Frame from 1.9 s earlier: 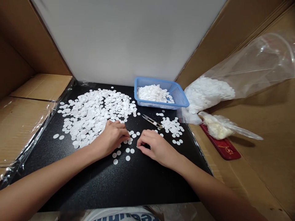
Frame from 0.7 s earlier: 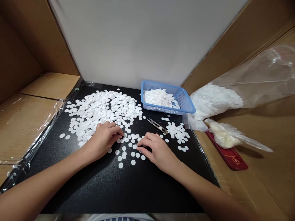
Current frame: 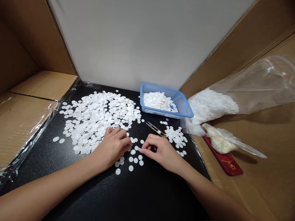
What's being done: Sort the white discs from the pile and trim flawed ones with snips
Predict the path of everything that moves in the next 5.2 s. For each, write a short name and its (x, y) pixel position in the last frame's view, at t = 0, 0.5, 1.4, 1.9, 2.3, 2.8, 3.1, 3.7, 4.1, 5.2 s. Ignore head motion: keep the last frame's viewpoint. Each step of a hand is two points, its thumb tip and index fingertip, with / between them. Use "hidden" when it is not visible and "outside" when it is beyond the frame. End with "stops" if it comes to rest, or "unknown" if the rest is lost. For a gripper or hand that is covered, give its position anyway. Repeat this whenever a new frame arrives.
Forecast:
left hand: (130, 144)/(128, 147) (126, 143)/(126, 146) (118, 150)/(119, 153) (115, 158)/(113, 163) (116, 162)/(114, 167) (117, 147)/(117, 147) (114, 147)/(117, 149) (114, 146)/(116, 148) (109, 149)/(111, 153) (127, 138)/(125, 140)
right hand: (140, 149)/(143, 153) (137, 139)/(134, 139) (129, 144)/(131, 144) (132, 146)/(132, 148) (128, 146)/(129, 147) (124, 145)/(123, 146) (121, 143)/(121, 146) (125, 149)/(122, 150) (116, 143)/(113, 145) (159, 128)/(156, 126)

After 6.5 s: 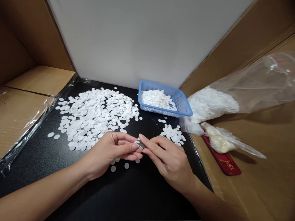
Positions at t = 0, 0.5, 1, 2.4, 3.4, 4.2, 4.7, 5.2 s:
metal thread snips: (144, 147) (142, 151) (141, 152) (141, 157) hidden (162, 139) stops
small white disc: (137, 142) (136, 148) (136, 151) (134, 157) (135, 152) (141, 161) hidden hidden
left hand: (143, 145)/(140, 146) (143, 149)/(141, 153) (141, 152)/(142, 157) (139, 162)/(139, 164) (142, 155)/(138, 156) (138, 164)/(139, 170) unknown
right hand: (146, 148)/(137, 133) (145, 152)/(136, 139) (145, 153)/(135, 141) (145, 158)/(134, 148) (145, 139)/(146, 138) (145, 165)/(142, 168) (133, 157)/(133, 164) (124, 163)/(123, 138)

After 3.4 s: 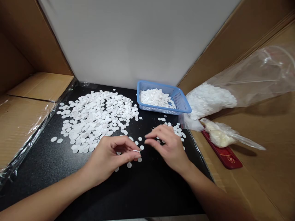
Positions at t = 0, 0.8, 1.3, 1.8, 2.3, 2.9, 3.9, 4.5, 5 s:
metal thread snips: hidden (163, 137) (163, 137) (163, 137) (163, 137) (162, 133) (147, 145) (145, 148) (145, 148)
small white disc: (136, 151) (143, 160) hidden hidden hidden hidden hidden hidden hidden
small white disc: hidden hidden hidden hidden hidden hidden (140, 142) (141, 147) (141, 149)
left hand: (143, 154)/(139, 155) (140, 163)/(141, 168) unknown
right hand: (146, 138)/(147, 137) (146, 163)/(143, 166) (135, 156)/(135, 163) (126, 163)/(125, 139) (130, 157)/(127, 149) (161, 133)/(162, 132) (151, 146)/(142, 132) (149, 148)/(141, 137) (149, 149)/(141, 139)

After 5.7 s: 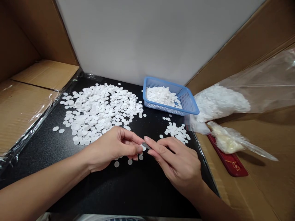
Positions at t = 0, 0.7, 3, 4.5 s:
metal thread snips: (148, 147) (152, 140) (169, 138) (169, 138)
left hand: (147, 151)/(148, 151) (145, 156)/(148, 153) (66, 202)/(74, 210) (132, 142)/(132, 144)
right hand: (152, 149)/(145, 137) (157, 142)/(150, 133) (140, 142)/(136, 145) (136, 143)/(137, 147)

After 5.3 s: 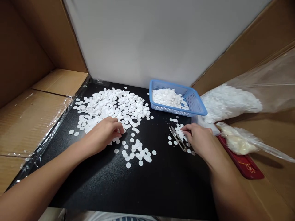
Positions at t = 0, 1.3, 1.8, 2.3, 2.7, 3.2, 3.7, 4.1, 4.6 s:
metal thread snips: (178, 139) (189, 122) (166, 137) (163, 140) (162, 141) (176, 128) (174, 130) (177, 138) (177, 138)
small white disc: hidden (146, 141) (158, 136) (159, 138) (158, 139) hidden hidden hidden hidden
left hand: (119, 133)/(121, 135) (153, 141)/(151, 139) (165, 139)/(163, 139) (166, 141)/(164, 142) (165, 141)/(164, 143) (156, 128)/(151, 131) (128, 151)/(128, 156) (102, 133)/(107, 132) (108, 144)/(114, 140)
right hand: (187, 129)/(182, 132) (189, 125)/(181, 116) (169, 139)/(162, 128) (168, 141)/(158, 131) (167, 141)/(158, 133) (173, 126)/(169, 122) (170, 128)/(168, 123) (133, 155)/(128, 139) (126, 149)/(120, 143)

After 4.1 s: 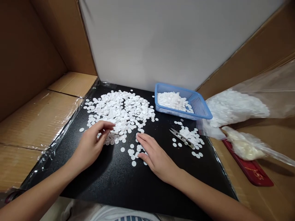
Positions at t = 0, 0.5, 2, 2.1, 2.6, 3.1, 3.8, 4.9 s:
left hand: (111, 130)/(115, 130) (115, 142)/(121, 138) (117, 155)/(123, 147) (116, 154)/(122, 149) (120, 158)/(115, 159) (111, 152)/(111, 157) (108, 146)/(109, 150) (113, 148)/(112, 151)
right hand: (138, 153)/(133, 138) (133, 147)/(127, 142) (123, 145)/(121, 144) (122, 146)/(121, 146) (119, 160)/(120, 160) outside outside/(87, 212) (125, 148)/(128, 151)

